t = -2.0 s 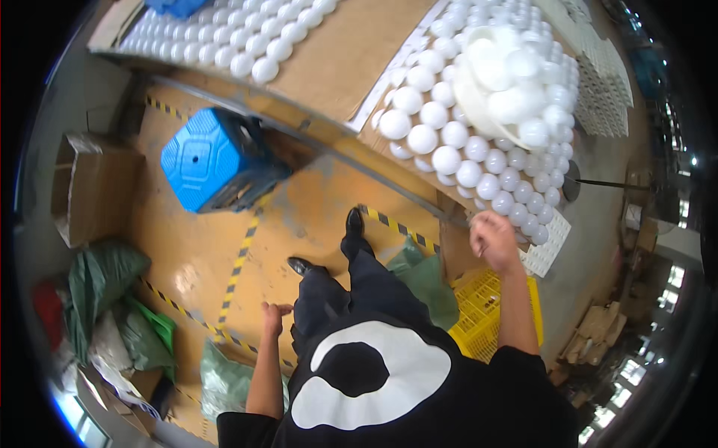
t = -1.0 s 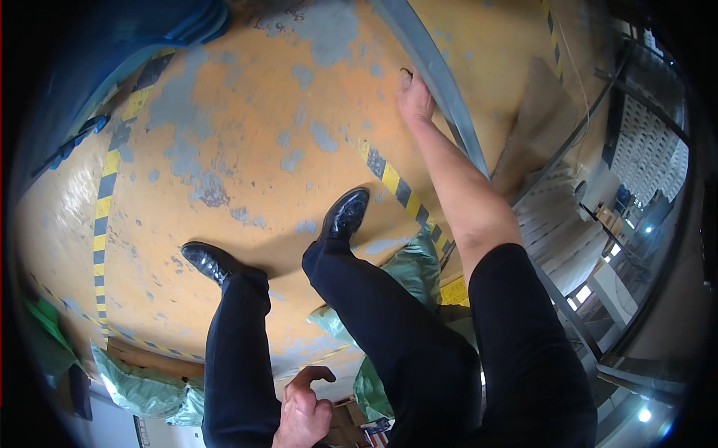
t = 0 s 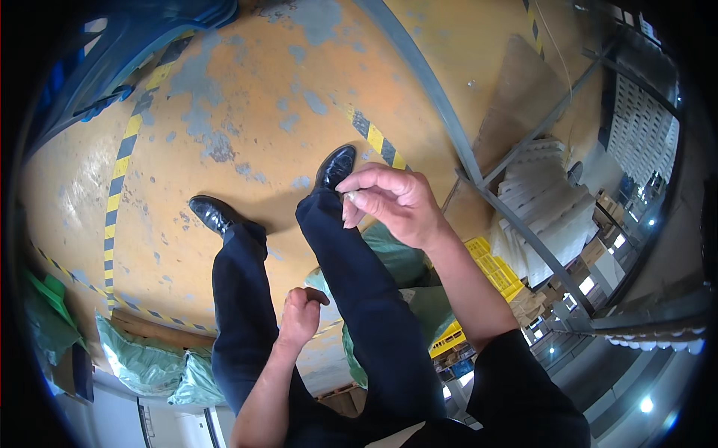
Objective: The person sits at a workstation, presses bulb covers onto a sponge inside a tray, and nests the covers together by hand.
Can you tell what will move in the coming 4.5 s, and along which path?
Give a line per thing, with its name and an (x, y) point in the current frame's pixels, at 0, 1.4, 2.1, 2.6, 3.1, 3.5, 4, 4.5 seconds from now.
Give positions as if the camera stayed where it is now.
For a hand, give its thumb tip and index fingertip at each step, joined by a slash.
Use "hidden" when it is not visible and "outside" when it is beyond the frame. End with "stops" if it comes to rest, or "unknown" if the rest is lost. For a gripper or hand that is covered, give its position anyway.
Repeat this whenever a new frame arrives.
blue plastic stool: (112, 54) (112, 54) (51, 146) hidden hidden hidden hidden hidden
left hand: (311, 304)/(321, 304) outside unknown
right hand: (355, 198)/(342, 190) (493, 257)/(474, 252) (108, 42)/(119, 42) unknown

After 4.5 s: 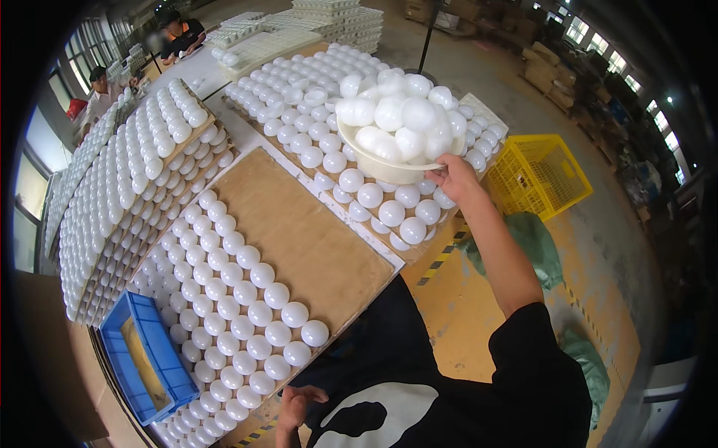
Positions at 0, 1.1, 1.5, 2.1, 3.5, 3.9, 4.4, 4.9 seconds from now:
cream basin of bulb covers: (399, 134) (398, 150) stops
nested stack of white bulb covers: hidden (421, 146) (444, 139) (343, 325) (333, 343) (334, 340) (327, 342) (331, 335)
left hand: (299, 399)/(322, 398) (306, 376)/(329, 375) (309, 380)/(331, 376) (320, 322)/(325, 316) (318, 321)/(330, 323) (321, 323)/(319, 317) (335, 337)/(327, 333) (334, 332)/(333, 334)
right hand: (440, 159)/(436, 156) (417, 164)/(422, 121) (433, 161)/(437, 126) (346, 344)/(330, 308) (421, 147)/(450, 131) (426, 148)/(453, 131) (468, 90)/(478, 89) (454, 83)/(453, 85)

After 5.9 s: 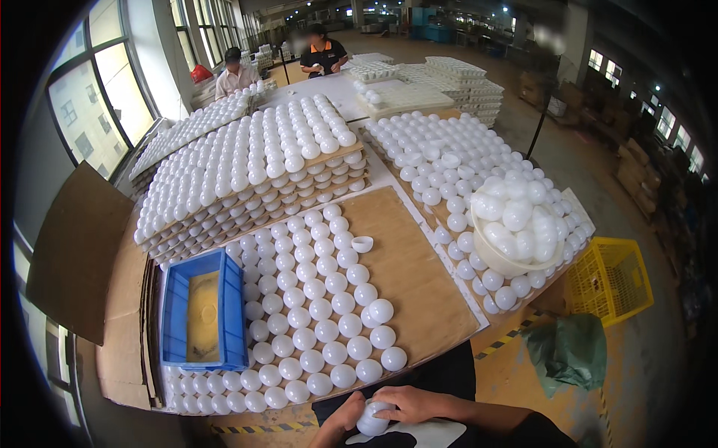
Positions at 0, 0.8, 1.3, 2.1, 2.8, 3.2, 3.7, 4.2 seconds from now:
nested stack of white bulb covers: (368, 424) (329, 432) (338, 424) (312, 436) (321, 426) (333, 419) (333, 416) (343, 414)
white bulb cover: (378, 414) (421, 312) (426, 307) (208, 312) (188, 284) (356, 193) (350, 204) (350, 204)
left hand: (364, 407)/(368, 409) (310, 422)/(325, 415) (323, 421)/(342, 417) (301, 437)/(317, 424) (304, 421)/(328, 420) (317, 415)/(339, 413) (307, 408)/(339, 414) (324, 406)/(352, 412)
right hand: (378, 416)/(375, 405) (421, 299)/(419, 305) (426, 318)/(424, 295) (211, 318)/(203, 306) (192, 294)/(193, 273) (351, 199)/(360, 184) (348, 217)/(359, 195) (375, 261)/(365, 246)

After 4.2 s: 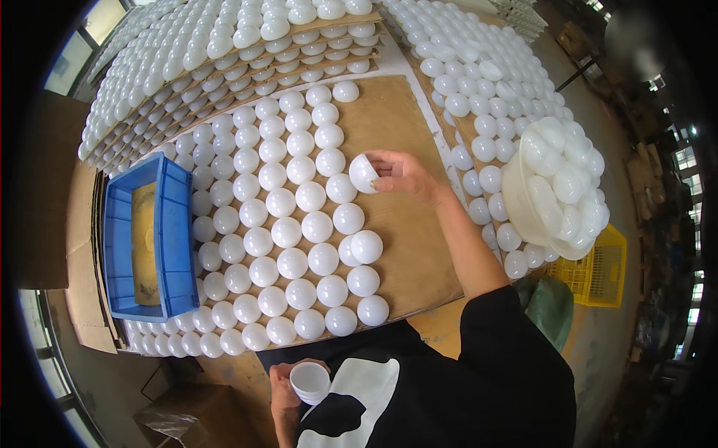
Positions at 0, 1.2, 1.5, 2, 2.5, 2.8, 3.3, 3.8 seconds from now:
white bulb cover: (363, 174) (398, 200) (398, 200) (398, 200) (398, 200) (398, 200) (395, 183) (401, 192)
white bulb cover: (366, 246) (382, 239) (389, 262) (380, 262) (388, 246) (394, 245) stops
left hand: (288, 380)/(319, 371) (278, 392)/(316, 380) (278, 390)/(316, 382) (277, 389)/(312, 380) (279, 388)/(312, 378) (277, 387)/(312, 380) (277, 392)/(314, 381) (291, 382)/(315, 376)
right hand: (375, 185)/(361, 156) (379, 255)/(376, 222) (411, 265)/(378, 241) (386, 288)/(370, 240) (385, 268)/(383, 231) (394, 257)/(396, 224) (386, 192)/(397, 165) (406, 198)/(413, 176)

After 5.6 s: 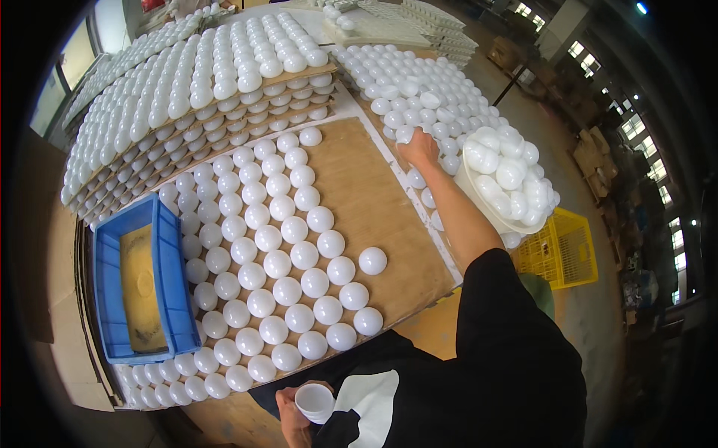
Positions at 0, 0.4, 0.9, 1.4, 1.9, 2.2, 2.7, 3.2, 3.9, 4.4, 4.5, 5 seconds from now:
nested stack of white bulb covers: (314, 402) (309, 407) (311, 405) (312, 409) (309, 413) (311, 411) (307, 418) (311, 412) (322, 398) (321, 388) (322, 387) (341, 374)
white bulb cover: (372, 261) (372, 261) (372, 261) (372, 258) (209, 255) (134, 281) (145, 282) (257, 164) (328, 133) stops
left hand: (299, 388)/(308, 393) (292, 401)/(302, 397) (292, 395)/(308, 397) (294, 405)/(314, 397) (299, 414)/(310, 401) (300, 412)/(312, 397) (298, 420)/(309, 407) (297, 406)/(307, 403) (294, 386)/(310, 392) (303, 381)/(303, 372) (305, 379)/(304, 370) (325, 365)/(338, 360)
right hand: (397, 142)/(411, 133) (409, 149)/(419, 143) (370, 224)/(372, 202) (369, 266)/(366, 242) (207, 238)/(200, 232) (135, 286)/(129, 263) (148, 282)/(147, 275) (254, 176)/(259, 149) (329, 144)/(326, 123) (332, 141)/(339, 117) (334, 149)/(345, 126) (360, 369)/(324, 345)

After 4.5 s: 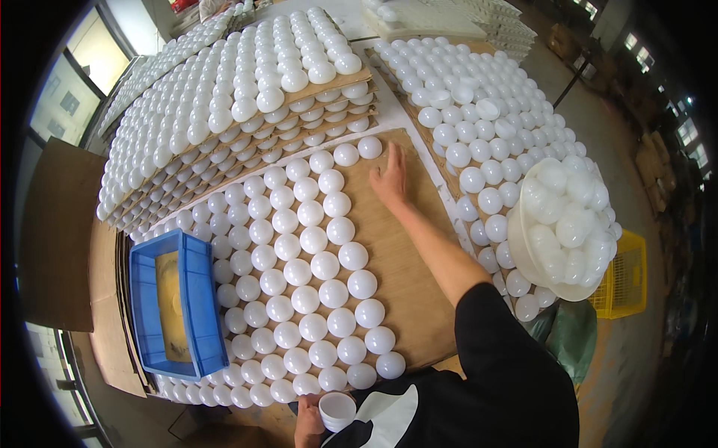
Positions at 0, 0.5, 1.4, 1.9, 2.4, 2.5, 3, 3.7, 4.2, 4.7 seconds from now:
nested stack of white bulb covers: (337, 411) (350, 412) (343, 389) (314, 407) (321, 409) (318, 413) (318, 412) (317, 403) (324, 415) (310, 424)
white bulb cover: hidden (354, 397) (165, 284) (185, 294) (166, 251) (211, 219) (407, 145) (399, 138) stops
white bulb cover: hidden hidden hidden hidden hidden hidden hidden hidden (284, 399) (164, 293)
left hand: (321, 403)/(324, 393) (340, 398)/(353, 395) (328, 391)/(334, 381) (304, 411)/(312, 396) (310, 414)/(323, 399) (307, 415)/(322, 402) (307, 413)/(323, 403) (312, 404)/(317, 395) (309, 413)/(324, 406) (299, 425)/(315, 416)
right hand: (377, 169)/(390, 142) (365, 417)/(337, 389) (164, 295)/(161, 269) (191, 296)/(179, 281) (168, 260)/(173, 230) (213, 224)/(221, 194) (399, 149)/(418, 137) (342, 282)/(331, 256) (298, 410)/(267, 391) (166, 305)/(158, 282)

